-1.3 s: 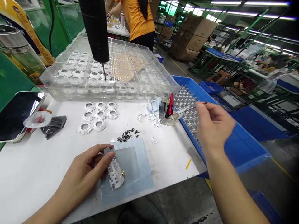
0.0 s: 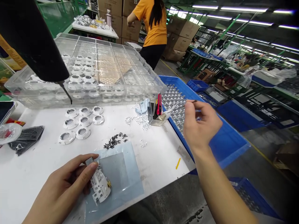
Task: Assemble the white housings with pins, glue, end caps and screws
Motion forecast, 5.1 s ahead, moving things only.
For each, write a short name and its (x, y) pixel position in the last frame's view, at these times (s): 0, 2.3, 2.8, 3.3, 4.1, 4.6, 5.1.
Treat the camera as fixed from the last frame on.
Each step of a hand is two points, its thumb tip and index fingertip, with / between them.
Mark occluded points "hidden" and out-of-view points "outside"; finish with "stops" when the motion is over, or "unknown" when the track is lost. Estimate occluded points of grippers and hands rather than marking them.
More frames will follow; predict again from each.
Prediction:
white housing with gold ring: (99, 183) (95, 177) (95, 177) (95, 177) (96, 175) (100, 174) (100, 175)
thin applicator stick: (177, 108) hidden (167, 114) hidden hidden hidden hidden
small white plastic pin: (143, 144) (143, 144) (143, 144) (143, 144) (138, 158) (112, 191) (103, 198)
right hand: (187, 104)/(183, 105) (159, 130)/(161, 127) unknown

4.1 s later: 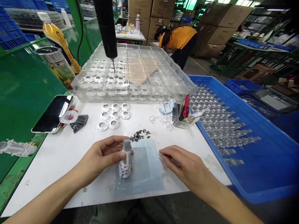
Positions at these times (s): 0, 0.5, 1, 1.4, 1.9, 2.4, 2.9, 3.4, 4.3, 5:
white housing with gold ring: (126, 160) (128, 161) (127, 161) (128, 161) (128, 162) (127, 161) (128, 159) (126, 164) (122, 195) (124, 169)
small white plastic pin: (160, 156) (133, 175) (124, 177) (124, 174) (124, 172) hidden hidden hidden hidden hidden
left hand: (126, 154)/(128, 142) (128, 148)/(130, 143) (128, 149)/(130, 144) (129, 150)/(131, 143) (129, 151)/(131, 144) (123, 153)/(123, 142) (123, 151)/(125, 140) (130, 175)/(130, 153) (123, 200)/(132, 187) (136, 178)/(132, 160)
right hand: (165, 159)/(159, 154) (143, 178)/(140, 175) (137, 180)/(134, 180) (136, 176)/(134, 176) (131, 172)/(136, 163) (128, 187)/(128, 154) (133, 173)/(135, 152) (137, 182)/(143, 157) (138, 193)/(144, 177) (144, 182)/(147, 169)

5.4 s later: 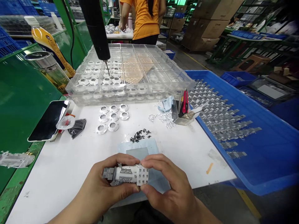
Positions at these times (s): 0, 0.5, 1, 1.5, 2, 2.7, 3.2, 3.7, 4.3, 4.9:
white housing with gold ring: (127, 175) (123, 166) (124, 164) (118, 168) (122, 167) (122, 167) (121, 165) (111, 148) (117, 159) (117, 162)
white glue bottle: (196, 110) (196, 110) (199, 109) (187, 138) (164, 158) (165, 153) (170, 151) (206, 135) (197, 115) (197, 115)
left hand: (139, 185)/(135, 165) (133, 172)/(127, 156) (125, 162)/(125, 148) (122, 149)/(119, 146) (123, 148)/(115, 156) (123, 148)/(118, 155) (122, 145)/(118, 154) (103, 134)/(106, 140) (122, 180)/(129, 144) (124, 174)/(126, 151)
right hand: (145, 184)/(144, 166) (174, 163)/(171, 143) (201, 109)/(201, 108) (181, 138)/(184, 127) (169, 153)/(153, 155) (167, 147)/(153, 154) (173, 144)/(157, 150) (206, 135)/(220, 121) (205, 115)/(214, 109) (112, 128)/(112, 130)

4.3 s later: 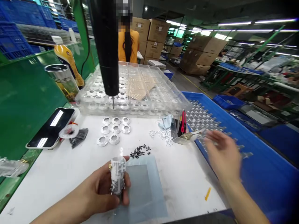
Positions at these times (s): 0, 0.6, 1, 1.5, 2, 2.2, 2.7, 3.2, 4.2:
white housing with gold ring: (118, 177) (118, 181) (117, 173) (119, 185) (126, 201) (127, 204) (126, 204) (126, 208) (115, 191)
white ring end cap: (114, 139) (114, 139) (155, 160) (154, 177) (153, 178) (152, 191) (143, 204) (142, 206) (108, 178)
left hand: (122, 202)/(130, 161) (125, 195)/(127, 169) (121, 178)/(124, 157) (131, 190)/(132, 177) (130, 210)/(142, 188) (132, 216)/(146, 192) (134, 218)/(144, 193) outside/(145, 196) (108, 198)/(126, 175)
right hand: (201, 138)/(209, 132) (113, 142)/(113, 143) (154, 167)/(157, 163) (158, 187)/(154, 170) (155, 187)/(150, 167) (155, 204)/(148, 177) (146, 223)/(144, 187) outside/(141, 191) (134, 201)/(131, 188)

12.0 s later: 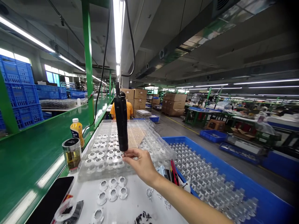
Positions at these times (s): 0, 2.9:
black electric screwdriver: (121, 121) (143, 198)
right hand: (122, 158)/(122, 154) (158, 203)/(132, 180)

